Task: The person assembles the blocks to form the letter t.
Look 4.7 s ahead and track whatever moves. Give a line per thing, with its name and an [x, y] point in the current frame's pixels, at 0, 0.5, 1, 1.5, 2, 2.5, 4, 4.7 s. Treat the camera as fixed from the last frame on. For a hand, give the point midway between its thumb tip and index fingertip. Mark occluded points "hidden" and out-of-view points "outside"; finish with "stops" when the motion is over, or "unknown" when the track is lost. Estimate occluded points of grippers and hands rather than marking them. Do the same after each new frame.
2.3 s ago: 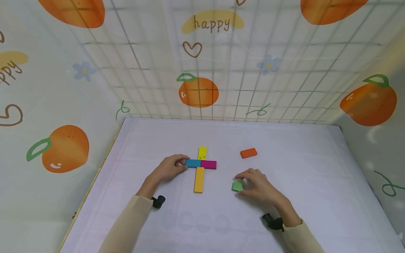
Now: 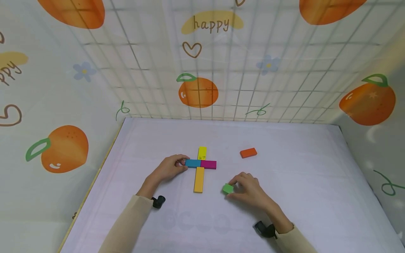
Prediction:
green square block: [228, 189] [217, 192] [209, 195] [205, 198] [204, 199] stops
right hand: [227, 191] [216, 195] [208, 197] [204, 200] [203, 201] [202, 201] [201, 201] [214, 187]

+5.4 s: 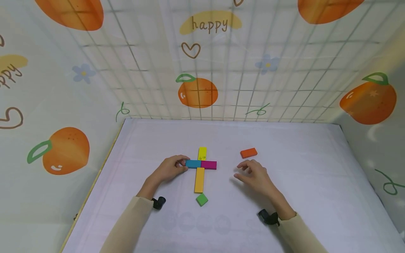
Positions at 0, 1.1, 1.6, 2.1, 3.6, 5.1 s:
red-orange rectangular block: [249, 153] [249, 153] [249, 152] [249, 153] [248, 154] [242, 176]
right hand: [235, 172] [249, 151] [249, 151] [250, 152] [250, 154] [244, 177]

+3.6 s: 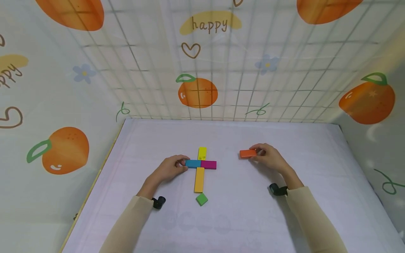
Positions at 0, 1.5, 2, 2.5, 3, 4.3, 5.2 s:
red-orange rectangular block: [248, 154] [242, 175] [236, 181] [228, 190] [222, 196] [217, 205] hidden
right hand: [249, 154] [244, 176] [238, 184] [230, 191] [224, 197] [219, 206] unknown

